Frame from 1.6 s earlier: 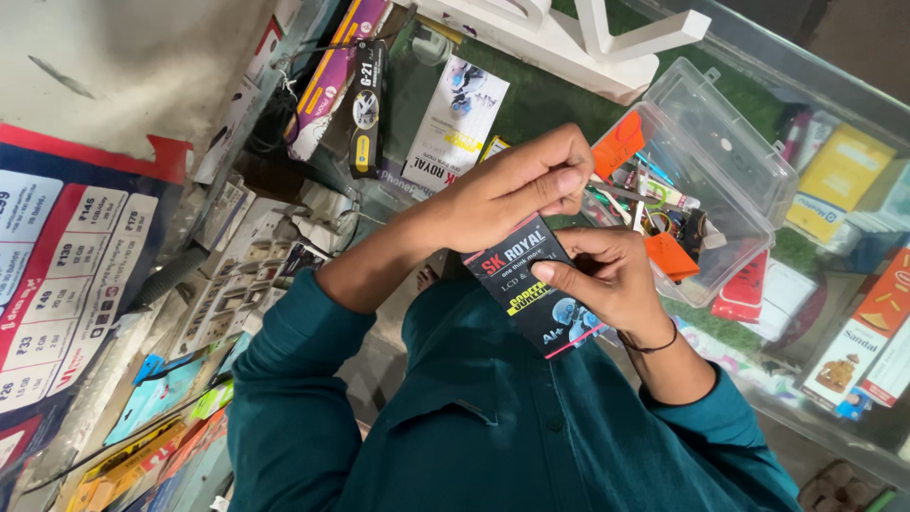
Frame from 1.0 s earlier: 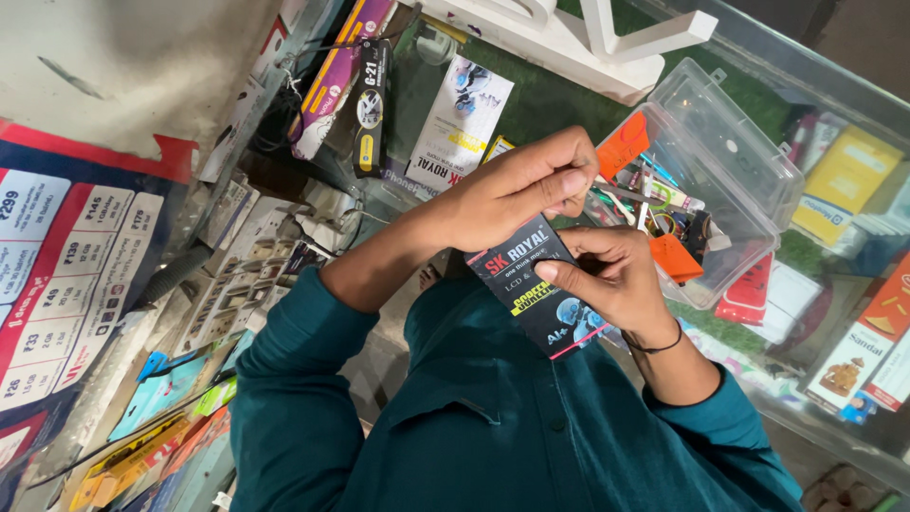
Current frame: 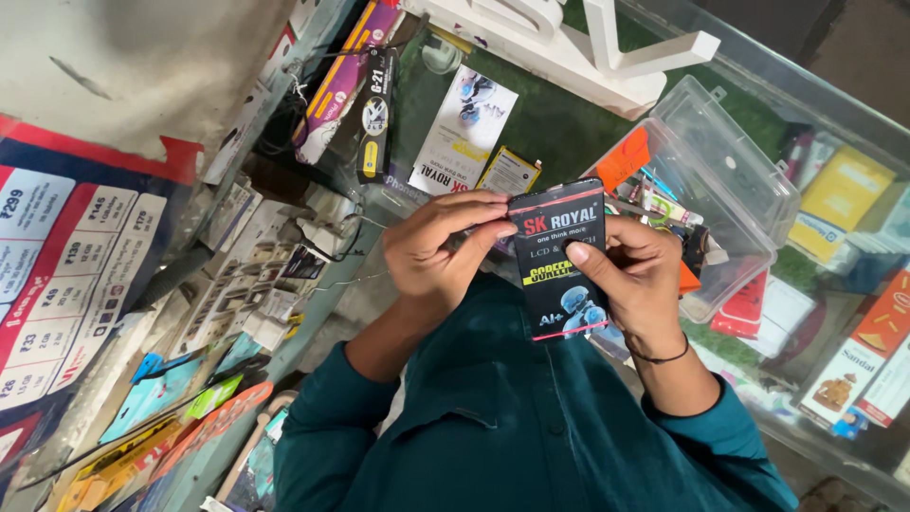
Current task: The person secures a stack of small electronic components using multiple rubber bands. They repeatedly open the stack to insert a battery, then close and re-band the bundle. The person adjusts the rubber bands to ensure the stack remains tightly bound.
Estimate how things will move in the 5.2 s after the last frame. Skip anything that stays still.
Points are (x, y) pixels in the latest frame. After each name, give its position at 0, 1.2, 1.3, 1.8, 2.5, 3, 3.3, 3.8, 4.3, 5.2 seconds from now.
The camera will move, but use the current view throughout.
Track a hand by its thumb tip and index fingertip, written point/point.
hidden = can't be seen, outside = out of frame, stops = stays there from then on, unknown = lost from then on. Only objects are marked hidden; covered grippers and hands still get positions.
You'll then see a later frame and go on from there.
opened smartphone with SK Royal screen and pink bands: (560, 260) (554, 254) (555, 254) (555, 258) (594, 243) (609, 226) (615, 230) (624, 228) (618, 235) (617, 243)
left hand: (508, 225)/(496, 207) (550, 231)/(546, 192) (556, 222)/(558, 203) (527, 241)/(540, 225) (526, 263)/(529, 219) (487, 255)/(490, 240) (526, 271)/(540, 258) (541, 289)/(528, 271) (547, 290)/(516, 278) (518, 282)/(527, 263)
right hand: (575, 247)/(572, 226) (554, 251)/(563, 228) (552, 253)/(564, 228) (547, 271)/(554, 245) (591, 256)/(570, 219) (614, 245)/(582, 225) (609, 246)/(578, 231) (604, 258)/(569, 250) (601, 263)/(572, 253) (614, 263)/(574, 255)

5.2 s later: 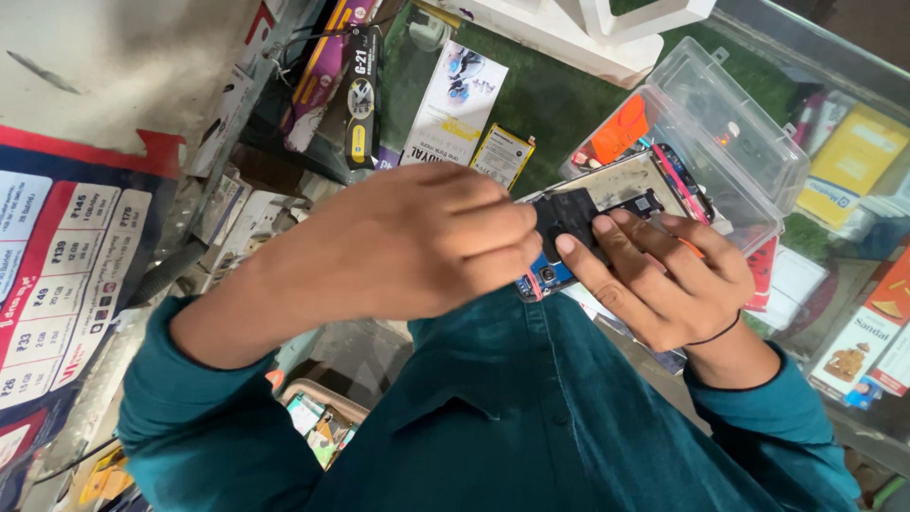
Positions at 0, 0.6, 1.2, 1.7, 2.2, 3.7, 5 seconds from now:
opened smartphone with SK Royal screen and pink bands: (604, 218) (600, 220) (600, 220) (592, 220) (558, 217) (571, 240) (504, 226)
left hand: (502, 262)/(510, 243) (499, 268)/(495, 250) (511, 294)/(532, 292) (467, 260)/(460, 242) (473, 203)/(457, 196) (549, 247)/(545, 234) (497, 232)/(488, 225)
right hand: (605, 238)/(563, 232) (602, 252)/(566, 235) (601, 242)/(562, 230) (591, 246)/(562, 229) (566, 214)/(568, 196) (588, 252)/(591, 232) (667, 181)/(666, 167)

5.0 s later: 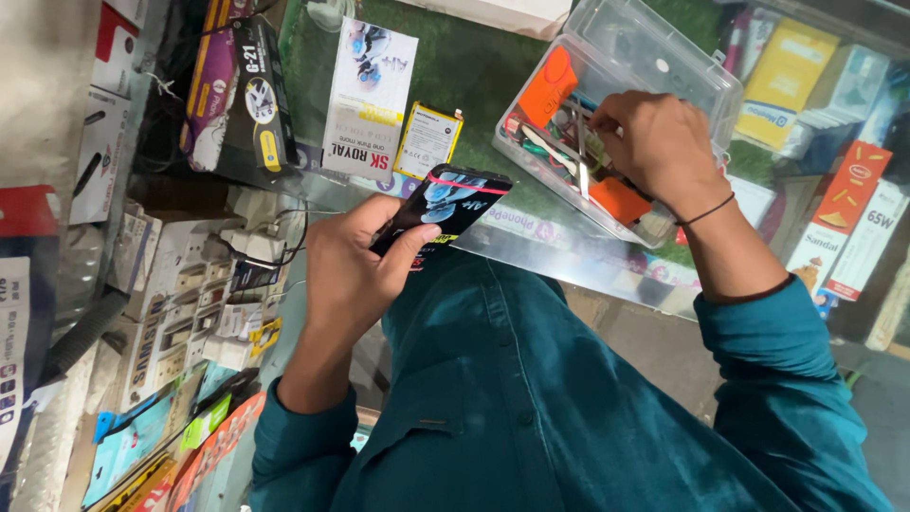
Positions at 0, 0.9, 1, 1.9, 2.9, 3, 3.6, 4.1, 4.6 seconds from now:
opened smartphone with SK Royal screen and pink bands: (438, 216) (444, 213) (446, 214) (470, 203) (441, 237) (434, 242) (448, 259) (462, 246) (465, 239)
yellow-green rubber band: hidden hidden hidden (588, 394) (459, 223) (450, 228) (437, 272) (441, 260) (452, 250)
left hand: (430, 225)/(421, 219) (435, 225)/(424, 217) (437, 226)/(427, 220) (456, 219)/(438, 212) (429, 276)/(467, 233) (419, 276)/(450, 235) (422, 277)/(390, 255) (435, 264)/(425, 247) (439, 251)/(431, 232)
right hand: (604, 133)/(600, 119) (602, 175)/(603, 160) (596, 172)/(600, 160) (621, 401)/(617, 394) (469, 261)/(454, 181) (459, 267)/(450, 192) (448, 278)/(466, 228) (488, 265)/(510, 265) (506, 290)/(522, 287)

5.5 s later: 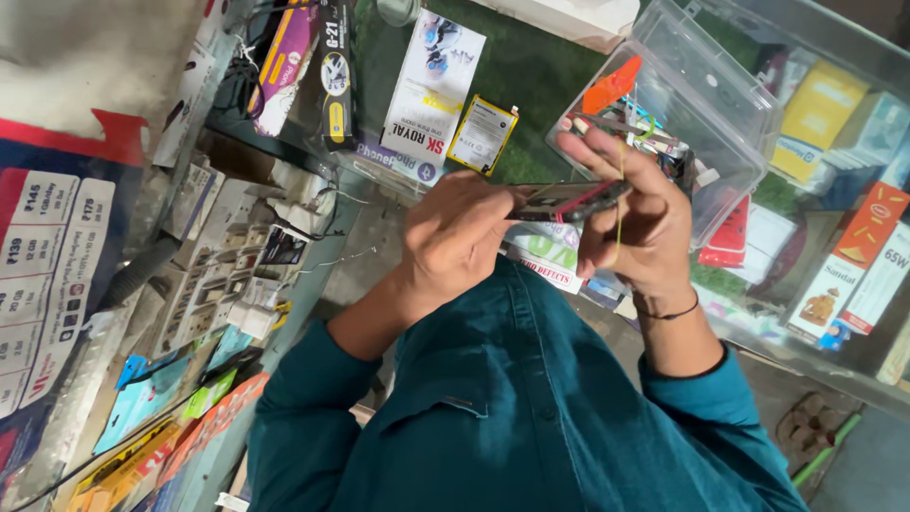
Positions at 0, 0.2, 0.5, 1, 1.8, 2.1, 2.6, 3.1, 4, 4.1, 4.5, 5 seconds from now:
opened smartphone with SK Royal screen and pink bands: (547, 201) (537, 200) (509, 205) (463, 196) (457, 200) (469, 186) (478, 181) (480, 182) (489, 206) (491, 211) (499, 206) (492, 202)
yellow-green rubber band: (621, 206) (614, 189) (504, 210) (468, 190) (466, 197) (473, 184) (482, 179) (484, 181) (485, 191) (485, 194) (494, 190) (492, 207)
left hand: (511, 205)/(510, 196) (500, 209)/(505, 196) (491, 229)/(497, 206) (454, 191)/(451, 170) (439, 183)/(444, 167) (443, 176)/(450, 159) (451, 173)/(454, 154) (455, 173)/(460, 162) (478, 201)/(481, 181) (485, 204)/(486, 188) (486, 199)/(479, 182) (473, 201)/(468, 185)
right hand: (600, 254)/(596, 135) (582, 242)/(571, 125) (494, 248)/(505, 170) (474, 201)/(517, 169) (479, 220)/(503, 200) (493, 204)/(509, 183) (504, 196)/(518, 171) (506, 196)/(519, 182) (498, 203)/(506, 196) (501, 188)/(507, 179) (506, 164)/(511, 169) (551, 155)/(547, 167)

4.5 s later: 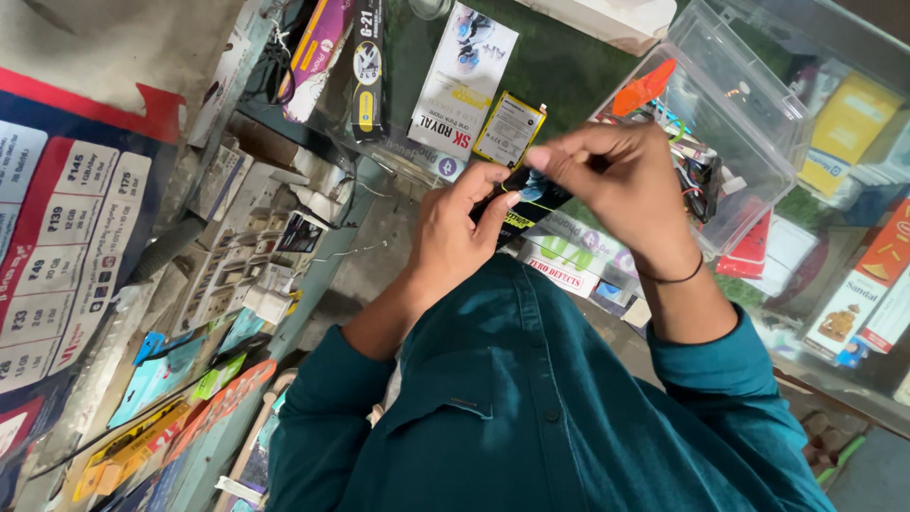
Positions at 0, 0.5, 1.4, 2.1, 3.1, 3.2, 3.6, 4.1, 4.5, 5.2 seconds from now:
opened smartphone with SK Royal screen and pink bands: (526, 202) (520, 198) (518, 217) (486, 208) (502, 195) (507, 197) (504, 176) (487, 171) (479, 175) (471, 180)
yellow-green rubber band: (523, 185) (520, 202) (523, 213) (564, 175) (550, 161) stops
left hand: (514, 194)/(507, 177) (502, 195)/(497, 179) (498, 206)/(499, 184) (491, 238)/(491, 238) (475, 227)/(509, 238) (491, 227)/(517, 233) (456, 182)/(478, 154) (452, 184)/(456, 162) (449, 167)/(446, 153) (437, 193)/(443, 179)
right hand: (538, 160)/(541, 165) (580, 154)/(575, 166) (557, 238)/(559, 231) (566, 193)/(563, 183) (585, 186)/(582, 175) (569, 208)/(563, 189) (548, 208)/(552, 186) (533, 201)/(535, 178) (518, 204)/(519, 182) (511, 204)/(513, 182)

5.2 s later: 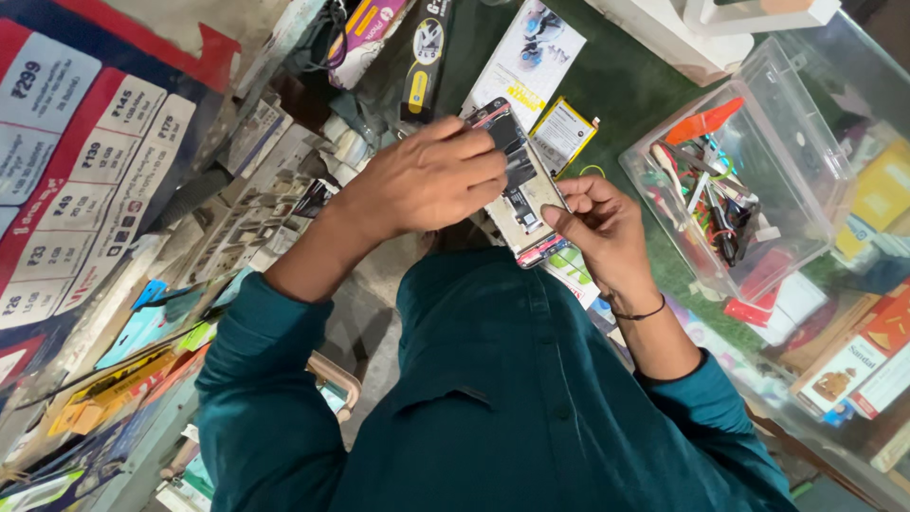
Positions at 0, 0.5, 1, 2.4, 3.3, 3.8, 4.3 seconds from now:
opened smartphone with SK Royal screen and pink bands: (515, 183) (514, 185) (507, 184) (501, 185) (514, 205) (519, 208) (503, 215)
left hand: (482, 192)/(492, 179) (480, 137)/(475, 128) (501, 195)/(496, 143) (484, 172)/(477, 148) (500, 195)/(498, 170) (510, 199)/(500, 171) (497, 201)/(484, 175)
right hand: (547, 214)/(553, 192) (547, 220)/(550, 198) (543, 218)/(549, 197) (535, 225)/(540, 204) (513, 207)/(521, 196) (521, 206)/(525, 203) (565, 197)/(562, 196)

